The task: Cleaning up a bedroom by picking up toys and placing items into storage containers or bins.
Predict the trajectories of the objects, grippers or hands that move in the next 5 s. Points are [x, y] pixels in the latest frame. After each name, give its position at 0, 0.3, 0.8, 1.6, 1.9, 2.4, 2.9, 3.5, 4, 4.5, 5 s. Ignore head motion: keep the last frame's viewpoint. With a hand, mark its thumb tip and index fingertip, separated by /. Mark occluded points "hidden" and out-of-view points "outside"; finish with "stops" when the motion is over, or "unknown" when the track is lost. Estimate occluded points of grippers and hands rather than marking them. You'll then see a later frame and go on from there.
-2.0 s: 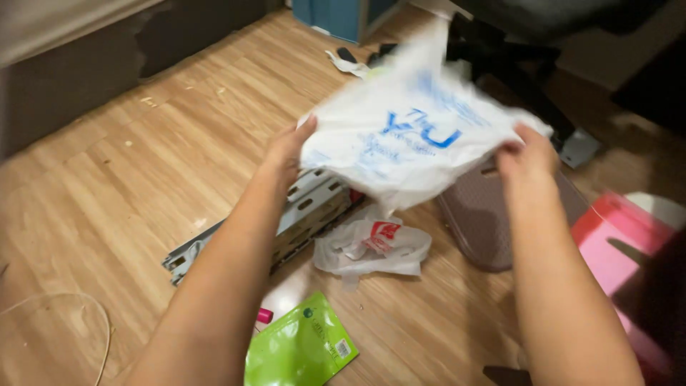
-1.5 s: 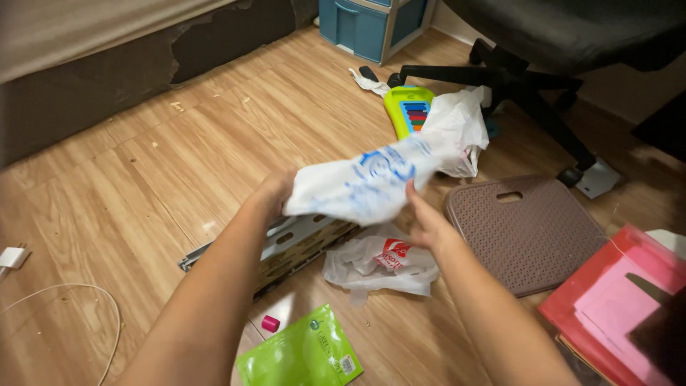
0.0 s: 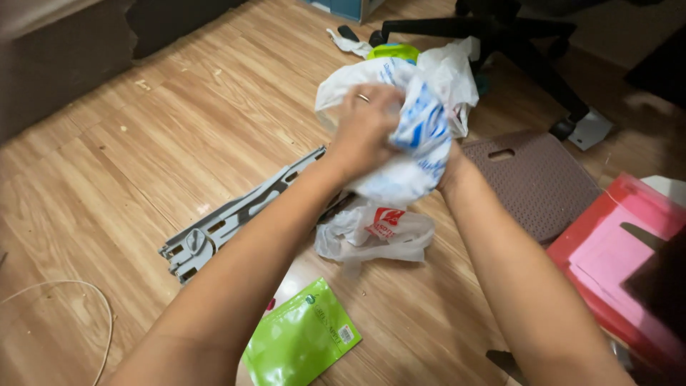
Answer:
white plastic bag with blue print: [407, 129] [420, 147] [480, 126] [423, 203] [423, 203] [423, 203] [423, 203] [423, 203] hidden hidden hidden
small translucent plastic bag with red logo: [375, 233] [375, 233] [404, 204] [408, 195] [412, 209] [406, 237] stops
white supermarket bag with red lettering: [450, 84] [450, 84] [450, 84] [450, 84] [450, 84] [450, 84] [447, 90] [366, 106] [402, 172] [350, 140] [284, 160]
left hand: [394, 154]/[404, 135] [397, 136]/[376, 104] [381, 216]/[387, 190] [373, 203]/[376, 194] [386, 224]/[383, 202] [382, 219]/[382, 197] [383, 204]/[385, 180] [337, 164]/[294, 111] [298, 73]/[281, 86] [271, 45]/[301, 50] [238, 85]/[230, 84]
right hand: [410, 119]/[397, 112] [422, 133]/[410, 119] [441, 156]/[484, 129] [409, 171]/[403, 169] [419, 163]/[415, 156] [421, 171]/[430, 157] [415, 170]/[428, 158] [405, 102]/[404, 106] [637, 68]/[644, 34] [444, 111]/[454, 100] [480, 90]/[485, 75]

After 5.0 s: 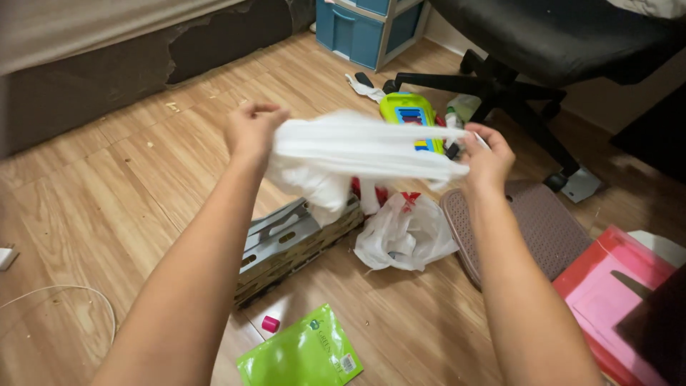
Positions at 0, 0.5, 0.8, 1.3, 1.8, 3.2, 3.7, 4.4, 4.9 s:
white supermarket bag with red lettering: [354, 155] [387, 134] [446, 138] [453, 139] [407, 106] [458, 149] [484, 175] [403, 237] hidden
left hand: [291, 114]/[282, 112] [419, 114]/[413, 25] [334, 148]/[347, 132] [347, 122]/[360, 124] [333, 72]/[359, 76] [424, 147]/[437, 138] [382, 232]/[383, 215] [362, 215]/[373, 211] [354, 177]/[355, 173]
right hand: [461, 135]/[464, 125] [419, 101]/[431, 73] [541, 89]/[516, 72] [534, 98]/[512, 86] [449, 110]/[469, 105] [481, 132]/[448, 115] [471, 182]/[495, 177] [378, 256]/[371, 241] [445, 230]/[433, 216]

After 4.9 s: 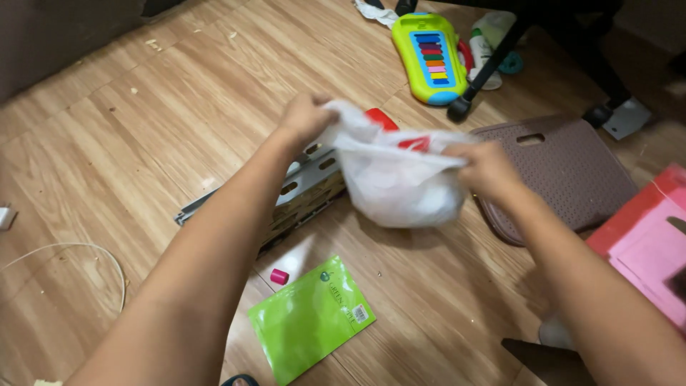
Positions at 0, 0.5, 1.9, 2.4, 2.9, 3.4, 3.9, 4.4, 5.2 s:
small translucent plastic bag with red logo: [402, 174] [414, 123] outside outside [25, 319] [73, 348] [121, 377] stops
left hand: [336, 113]/[338, 107] [419, 153]/[404, 68] outside outside [74, 314]/[80, 312] [176, 355]/[175, 341] [154, 326]/[160, 322] [68, 178]/[91, 186] outside
right hand: [455, 172]/[440, 156] [446, 81]/[459, 80] outside outside [52, 306]/[39, 296] [130, 385]/[122, 385] [117, 384]/outside outside outside

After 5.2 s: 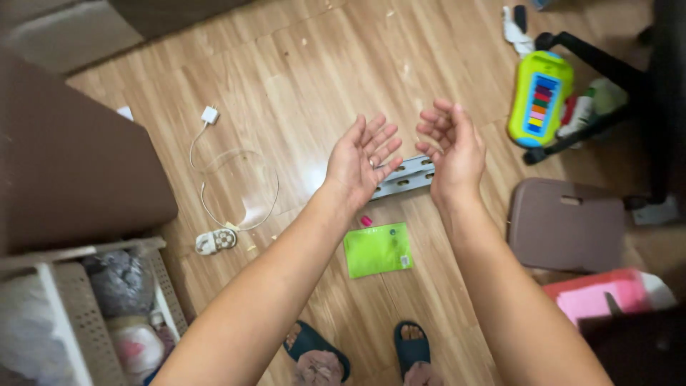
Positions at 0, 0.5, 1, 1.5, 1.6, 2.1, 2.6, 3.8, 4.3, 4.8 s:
mauve perforated hamper lid: [568, 225] [568, 225] [568, 225] [568, 225] [568, 225] [568, 225] [568, 225] [613, 335] outside outside
left hand: [361, 119]/[385, 119] [578, 91]/[595, 110] outside [638, 157]/[641, 172] [636, 142]/[638, 158] [671, 104]/[667, 120] [647, 214]/[637, 223] [555, 283]/[537, 290] outside/[647, 384] outside
right hand: [462, 108]/[439, 105] outside outside outside outside outside [620, 285]/[611, 278] [534, 316]/[555, 328] outside outside

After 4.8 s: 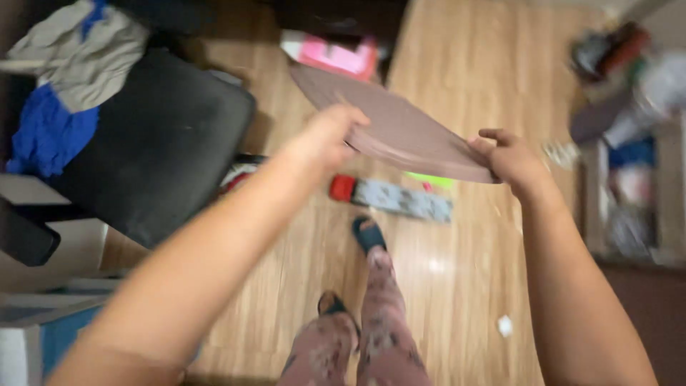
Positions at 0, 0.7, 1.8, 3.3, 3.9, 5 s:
mauve perforated hamper lid: [397, 127] outside outside outside hidden hidden
left hand: [368, 120]/[373, 114] outside outside outside outside outside
right hand: [471, 141]/[477, 136] outside outside outside outside outside

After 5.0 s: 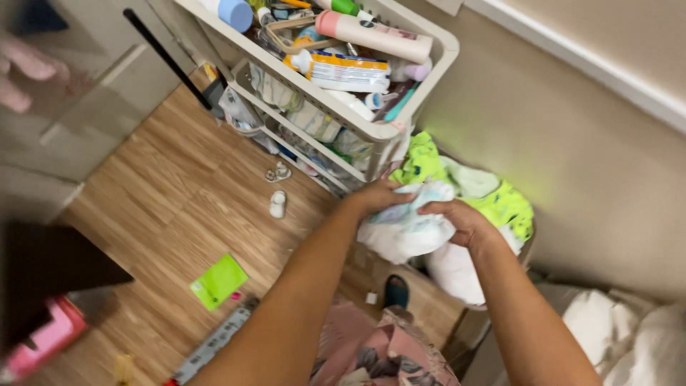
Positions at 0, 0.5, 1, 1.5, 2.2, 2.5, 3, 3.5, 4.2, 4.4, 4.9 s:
white and pale blue diaper: [407, 223] [458, 180] hidden hidden hidden hidden [372, 142] hidden hidden hidden hidden
neon green patterned shorts: [472, 188] [472, 188] [472, 188] [472, 188] [472, 188] [472, 188] [448, 192] [532, 186] [524, 179] [538, 169] [545, 129]
left hand: [410, 198]/[404, 195] [376, 156]/[375, 154] [331, 143]/[337, 136] [324, 133]/[327, 124] [333, 143]/[332, 131] [343, 157]/[341, 145] [373, 229]/[368, 220] [507, 184]/[523, 149] [493, 72]/[467, 46] [601, 53]/[577, 66] [488, 109]/[489, 66]
right hand: [429, 201]/[418, 198] [451, 180]/[486, 176] [401, 139]/[417, 136] [401, 161]/[401, 156] [384, 133]/[368, 131] [408, 154]/[394, 152] [445, 221]/[447, 214] [603, 184]/[644, 168] outside [675, 121]/[675, 113] [623, 133]/[659, 74]

